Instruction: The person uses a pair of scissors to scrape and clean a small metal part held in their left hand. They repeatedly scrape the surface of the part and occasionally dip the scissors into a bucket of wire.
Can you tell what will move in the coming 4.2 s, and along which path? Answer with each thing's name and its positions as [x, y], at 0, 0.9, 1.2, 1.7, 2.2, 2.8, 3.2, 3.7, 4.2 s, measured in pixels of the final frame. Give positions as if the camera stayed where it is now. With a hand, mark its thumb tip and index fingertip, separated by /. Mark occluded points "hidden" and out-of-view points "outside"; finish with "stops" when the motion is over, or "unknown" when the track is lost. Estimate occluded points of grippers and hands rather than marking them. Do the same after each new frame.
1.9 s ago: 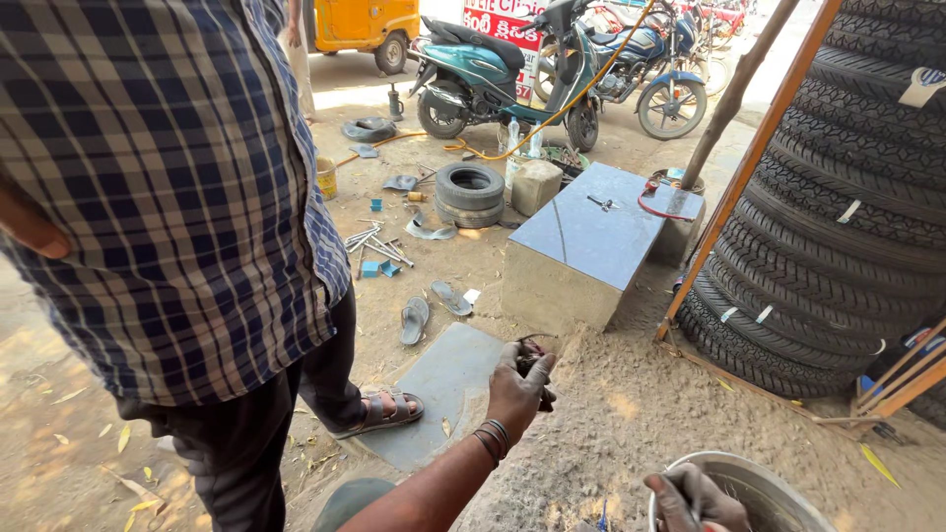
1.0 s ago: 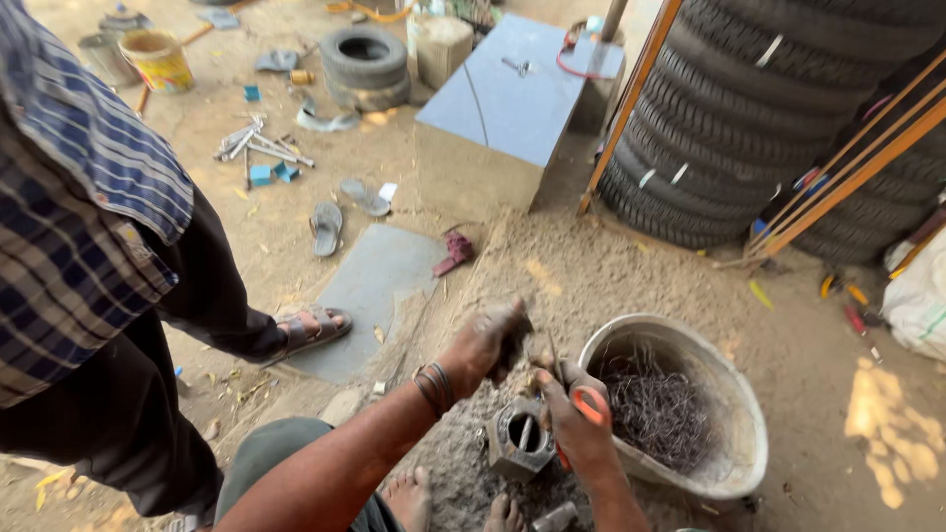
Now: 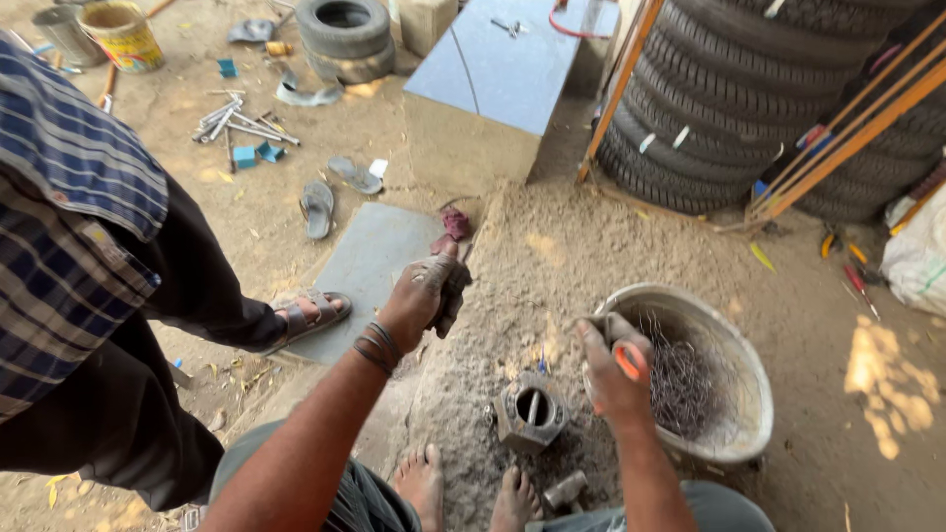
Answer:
orange-handled scissors: [618, 355] [578, 400] [631, 380] [615, 363] [544, 370] [547, 378] [641, 364] [671, 366] [620, 392]
small dark metal motor armature with shaft: [451, 291] [473, 300] [475, 297] [433, 294] [463, 308] [454, 294] [463, 303] [488, 311] [527, 340]
left hand: [449, 249]/[460, 289] [467, 270]/[474, 279] [496, 303]/[489, 290] [451, 272]/[450, 295] [482, 303]/[469, 327] [469, 288]/[456, 273] [482, 307]/[493, 296] [494, 285]/[517, 289] [559, 338]/[550, 351]
right hand: [582, 329]/[581, 329] [540, 369]/[538, 370] [581, 334]/[580, 337] [574, 328]/[575, 334] [504, 351]/[503, 349] [510, 353]/[515, 359] [598, 328]/[600, 343] [645, 335]/[647, 333] [577, 364]/[575, 367]

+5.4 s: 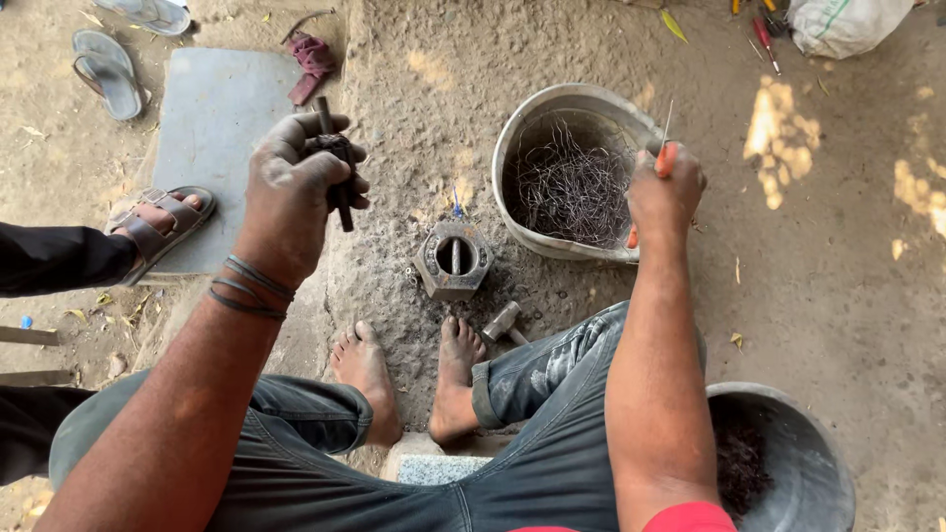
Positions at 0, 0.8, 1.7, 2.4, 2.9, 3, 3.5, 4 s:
orange-handled scissors: [662, 160] [556, 217] [524, 261] [547, 252] [596, 200] [567, 243] [523, 265] [546, 209]
small dark metal motor armature with shaft: [334, 158] [415, 175] [419, 207] [396, 180] [373, 192] [382, 201] [340, 162] [184, 125]
left hand: [334, 166]/[344, 122] [429, 209]/[432, 140] [393, 210]/[440, 174] [423, 182]/[396, 162] [345, 141]/[386, 186] [360, 152]/[392, 198] [368, 160]/[351, 157] [222, 80]/[176, 87]
right hand: [644, 153]/[644, 157] [517, 191]/[502, 170] [461, 216]/[461, 189] [496, 228]/[502, 238] [562, 171]/[574, 138] [542, 176]/[547, 134] [467, 195]/[468, 201] [492, 185]/[502, 174]

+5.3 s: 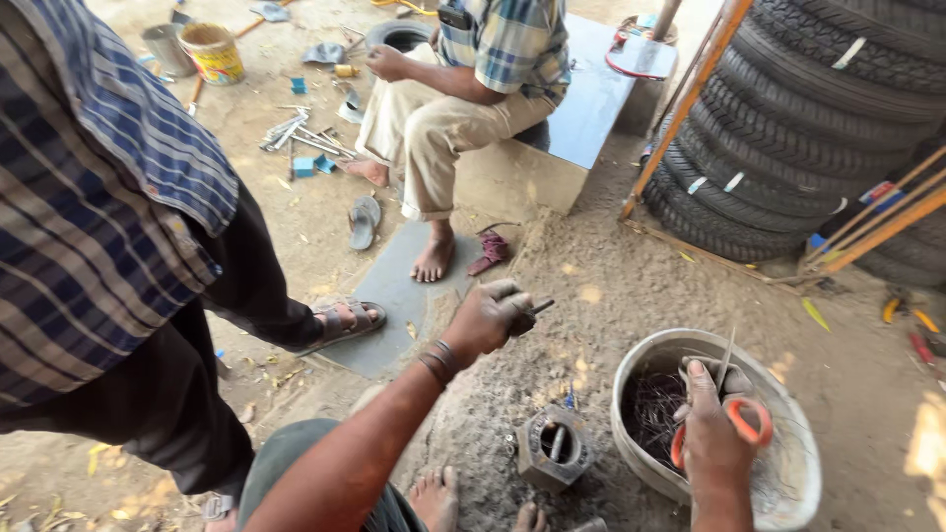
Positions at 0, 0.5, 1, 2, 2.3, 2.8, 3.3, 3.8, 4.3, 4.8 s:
orange-handled scissors: [717, 402] [700, 415] [753, 415] [563, 413] [593, 416] [649, 393] [637, 411] [606, 432] [586, 449] [735, 388]
small dark metal motor armature with shaft: [517, 315] [450, 279] [474, 293] [492, 324] [501, 326] [521, 355] [534, 393] [537, 395] [525, 400] [476, 336]
left hand: [527, 293]/[524, 308] [469, 271]/[454, 265] [476, 265]/[495, 290] [517, 308]/[500, 331] [536, 324]/[500, 327] [529, 372]/[539, 335] [541, 413]/[555, 373] [540, 397]/[548, 396] [523, 403]/[531, 403] [494, 324]/[503, 325]
right hand: [698, 362]/[697, 363] [670, 373]/[669, 373] [734, 380]/[738, 386] [529, 391]/[529, 394] [553, 394]/[549, 389] [635, 368]/[623, 366] [642, 392]/[622, 396] [561, 412]/[563, 405] [554, 437]/[572, 429] [719, 352]/[734, 371]

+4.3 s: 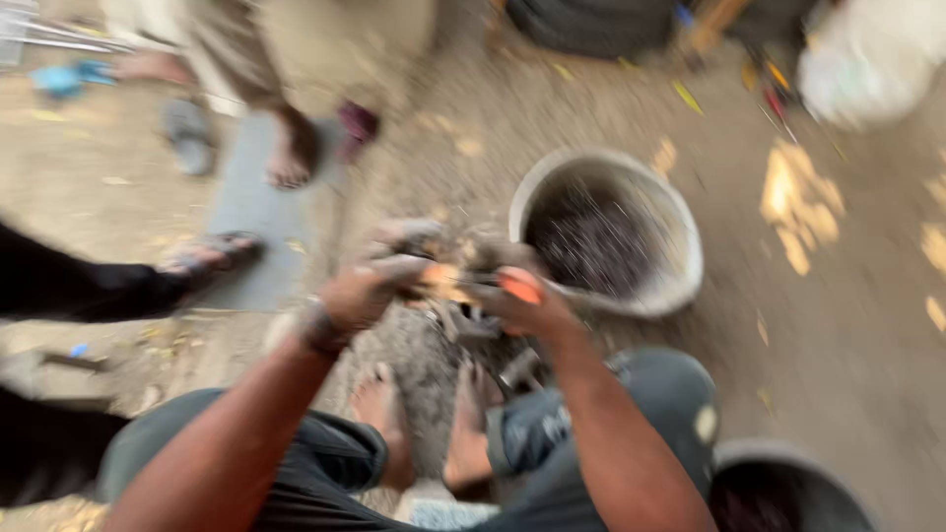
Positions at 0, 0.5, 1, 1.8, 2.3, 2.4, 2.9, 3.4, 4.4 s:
orange-handled scissors: [510, 284] [640, 173] [619, 176] [508, 249] [519, 246] stops
small dark metal motor armature with shaft: [432, 259] [353, 207] [368, 178] [415, 208] [426, 217] [428, 218] [421, 222] [417, 226] [428, 224]
left hand: [430, 262]/[439, 260] [369, 186]/[381, 184] [380, 188]/[389, 167] [423, 233]/[438, 198] [437, 242]/[448, 206] [438, 243]/[448, 208] [437, 251]/[445, 209] [433, 257]/[437, 211] [436, 251]/[429, 205]
right hand: [475, 284]/[491, 271] [620, 140]/[637, 156] [596, 171]/[610, 164] [480, 235]/[471, 225] [505, 227]/[494, 218] [507, 228]/[496, 218] [505, 227]/[493, 222] stops

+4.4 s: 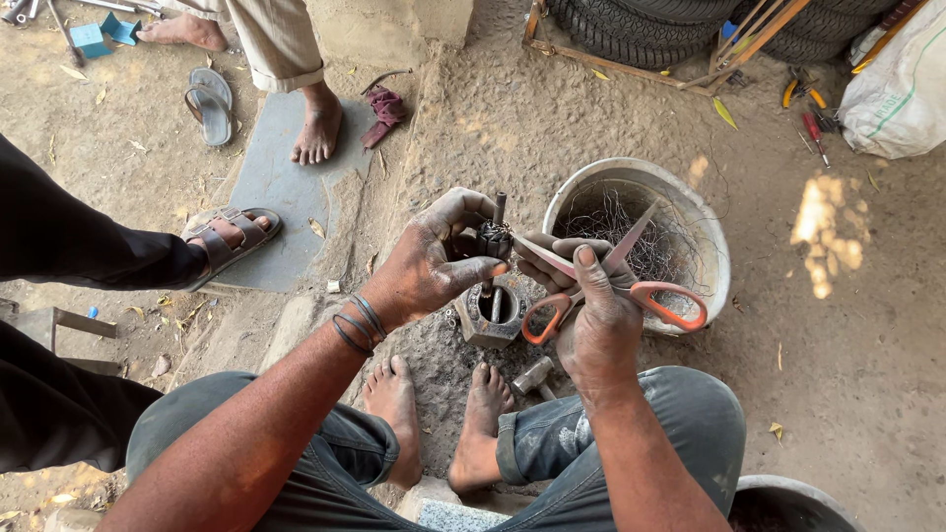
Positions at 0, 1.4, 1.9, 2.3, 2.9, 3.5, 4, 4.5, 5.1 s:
orange-handled scissors: [599, 281] [572, 274] [570, 268] [533, 275] [525, 260] [589, 255] [579, 281] [568, 295] [543, 311]
small dark metal motor armature with shaft: [495, 241] [493, 267] [479, 247] [474, 251] [456, 223] [459, 224] [480, 238] [475, 242] [472, 248]
left hand: [502, 271]/[497, 220] [494, 301]/[498, 251] [488, 279]/[477, 230] [483, 285]/[482, 227] [462, 229]/[463, 198] [458, 229]/[475, 190] [484, 254]/[503, 207] [478, 266]/[505, 207] [479, 266]/[492, 218]
right hand: [586, 252]/[563, 247] [573, 243]/[546, 263] [531, 254]/[513, 256] [497, 269]/[502, 260] [494, 277]/[498, 284] [550, 244]/[546, 246] [542, 261]/[543, 246] [514, 274]/[520, 267] [499, 273]/[507, 269]

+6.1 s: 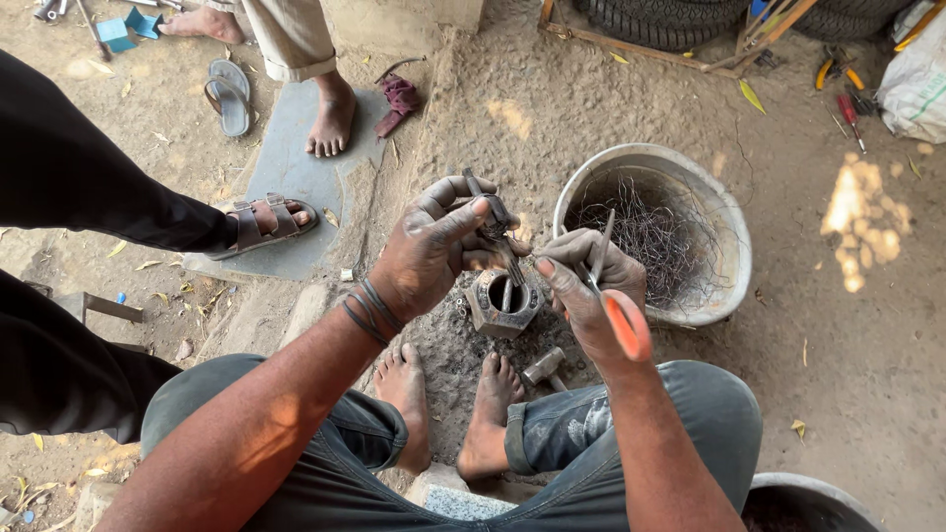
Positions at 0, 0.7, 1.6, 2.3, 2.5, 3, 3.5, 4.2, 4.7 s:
orange-handled scissors: [599, 288] [629, 275] [636, 305] [551, 302] [545, 296] [527, 296] [533, 294] [575, 333] [576, 323]
small dark metal motor armature with shaft: [492, 220] [476, 241] [385, 149] [460, 236] [469, 241] [468, 233] [472, 239] [439, 197] [361, 172]
left hand: [480, 201]/[492, 193] [509, 237]/[507, 242] [413, 149]/[382, 118] [465, 232]/[473, 240] [472, 243]/[482, 239] [484, 247]/[482, 222] [489, 245]/[477, 241] [473, 218]/[466, 184] [337, 135]/[335, 130]
right hand: [539, 265]/[546, 264] [595, 230]/[602, 239] [593, 268]/[603, 282] [516, 276]/[538, 246] [493, 277]/[495, 262] [491, 274]/[496, 256] [494, 272]/[501, 274] [531, 288]/[522, 271] [549, 286]/[543, 276]

